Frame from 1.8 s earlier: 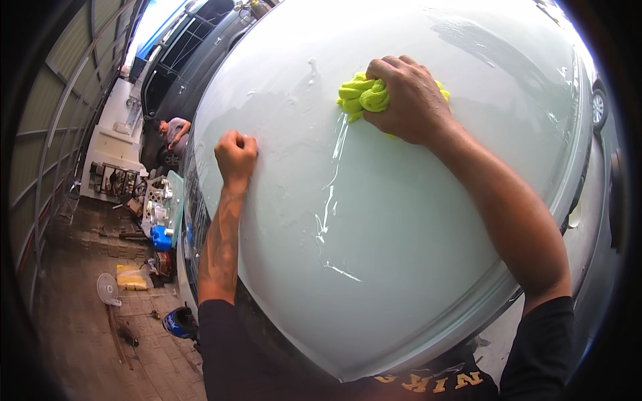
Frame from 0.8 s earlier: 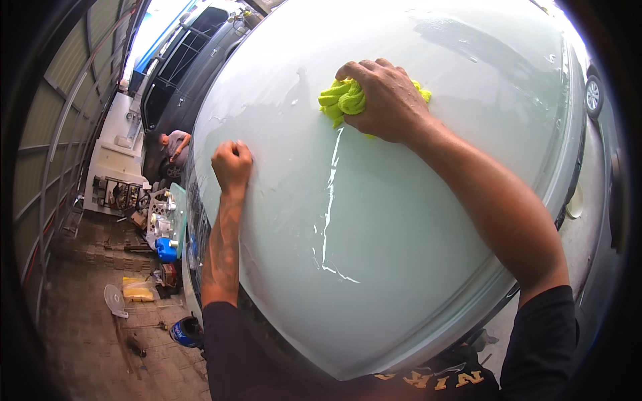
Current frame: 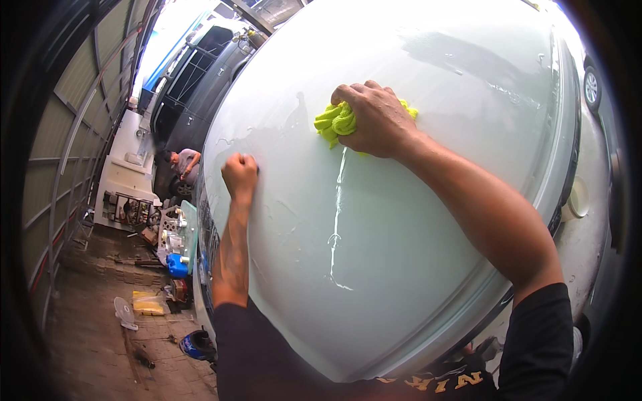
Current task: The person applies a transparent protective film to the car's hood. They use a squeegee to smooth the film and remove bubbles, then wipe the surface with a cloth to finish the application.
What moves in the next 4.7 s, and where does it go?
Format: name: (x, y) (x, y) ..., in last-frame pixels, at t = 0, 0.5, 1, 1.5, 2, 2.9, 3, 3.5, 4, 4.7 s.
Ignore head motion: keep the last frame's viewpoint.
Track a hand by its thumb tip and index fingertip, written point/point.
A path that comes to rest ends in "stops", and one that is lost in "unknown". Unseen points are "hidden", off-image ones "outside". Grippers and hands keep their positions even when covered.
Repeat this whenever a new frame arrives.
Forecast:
small purple squeegee pad: (257, 169) (249, 155) (254, 150) (256, 143) (248, 143) (243, 132) (251, 137) (251, 129) (255, 125) (270, 152)
left hand: (245, 154)/(244, 163) (240, 145)/(239, 153) (243, 141)/(243, 149) (246, 134)/(245, 143) (241, 131)/(240, 140) (233, 125)/(233, 131) (243, 129)/(242, 136) (246, 121)/(246, 129) (247, 119)/(247, 124) (259, 137)/(255, 147)

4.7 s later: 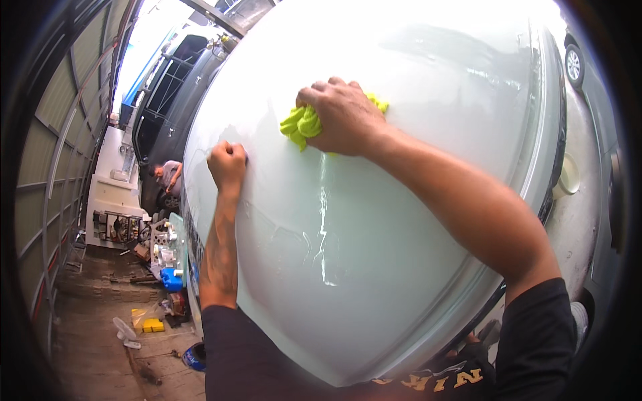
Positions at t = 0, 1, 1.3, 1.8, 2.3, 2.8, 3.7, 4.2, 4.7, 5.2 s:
small purple squeegee pad: (246, 158) (225, 139) (254, 163) (266, 172) (266, 187) (264, 172) (229, 135) (225, 135) (233, 130) (236, 133)
left hand: (234, 145)/(231, 156) (224, 127)/(224, 134) (241, 148)/(239, 158) (251, 154)/(247, 167) (251, 161)/(245, 175) (247, 149)/(244, 162) (220, 132)/(220, 139) (219, 128)/(219, 137) (224, 125)/(223, 132) (226, 128)/(227, 136)

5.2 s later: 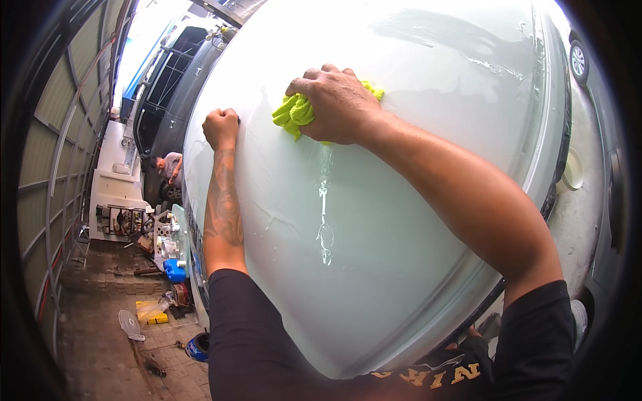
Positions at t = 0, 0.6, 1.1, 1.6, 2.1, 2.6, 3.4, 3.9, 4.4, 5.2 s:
neon yellow-green cloth: (302, 111) (299, 113) (303, 112) (305, 111) (303, 115) (306, 112) (304, 108) (319, 95) (317, 97) (303, 107)
small purple squeegee pad: (238, 120) (232, 125) (231, 124) (222, 132) (219, 147) (230, 163) (230, 156) (301, 231) (287, 221) (222, 131)
left hand: (228, 116)/(229, 123) (227, 116)/(228, 124) (225, 118)/(224, 126) (213, 127)/(213, 134) (212, 139)/(213, 148) (219, 153)/(219, 162) (217, 146)/(218, 153) (283, 214)/(279, 231) (268, 193)/(263, 209) (215, 125)/(216, 134)
right hand: (306, 124)/(296, 97) (309, 123)/(298, 96) (313, 122)/(301, 97) (308, 123)/(296, 96) (309, 124)/(297, 96) (308, 118)/(294, 87) (309, 119)/(307, 97) (324, 107)/(322, 81) (323, 106)/(321, 81) (312, 122)/(306, 92)

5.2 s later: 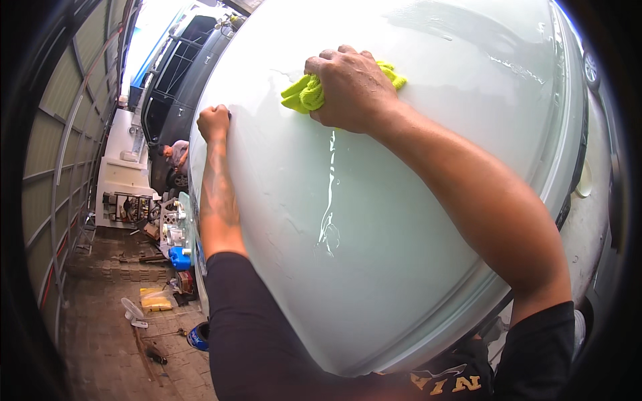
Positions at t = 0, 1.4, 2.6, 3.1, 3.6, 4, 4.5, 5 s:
neon yellow-green cloth: (313, 93) (328, 83) (323, 81) (325, 80) (320, 83) (312, 89) stops
small purple squeegee pad: (230, 115) (303, 154) (292, 150) (296, 160) (273, 131) (252, 99) (247, 96) (253, 92)
left hand: (222, 109)/(223, 118) (279, 127)/(274, 141) (275, 126)/(269, 140) (275, 132)/(270, 146) (259, 115)/(255, 128) (242, 91)/(241, 100) (237, 92)/(237, 100) (245, 88)/(246, 96)
right hand: (322, 109)/(317, 78) (339, 87)/(329, 68) (337, 88)/(330, 67) (337, 88)/(328, 67) (335, 90)/(324, 67) (318, 99)/(313, 70) (316, 103)/(312, 75) (318, 98)/(316, 71)

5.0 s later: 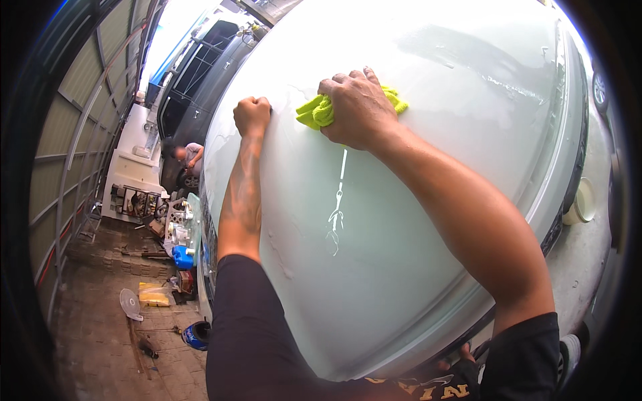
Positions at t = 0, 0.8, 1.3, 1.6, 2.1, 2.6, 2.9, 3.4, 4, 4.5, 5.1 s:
neon yellow-green cloth: (324, 111) (332, 107) (327, 114) (332, 123) (326, 121) (327, 120) (317, 125) (316, 125) (317, 125) (325, 119) (321, 122)
small purple squeegee pad: (270, 109) (280, 170) (259, 147) (285, 184) (323, 233) (325, 214) (260, 123) (275, 128) (265, 151) (270, 186) (256, 169)
left hand: (263, 104)/(263, 112) (267, 154)/(263, 168) (248, 139)/(247, 148) (272, 170)/(267, 183) (307, 206)/(299, 221) (310, 186)/(303, 200) (252, 117)/(251, 127) (269, 118)/(267, 129) (257, 139)/(253, 151) (258, 175)/(255, 188) (247, 158)/(246, 170)
right hand: (329, 120)/(328, 95) (337, 117)/(335, 93) (320, 129)/(320, 94) (333, 141)/(331, 115) (334, 129)/(332, 114) (331, 130)/(331, 110) (320, 138)/(318, 117) (324, 130)/(322, 114) stops

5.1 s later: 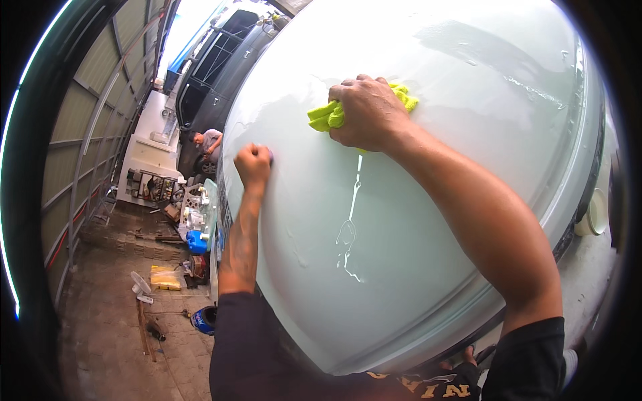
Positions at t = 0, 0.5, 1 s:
small purple squeegee pad: (271, 159) (279, 174) (290, 197)
left hand: (262, 149)/(260, 160) (267, 160)/(264, 171) (276, 179)/(269, 193)

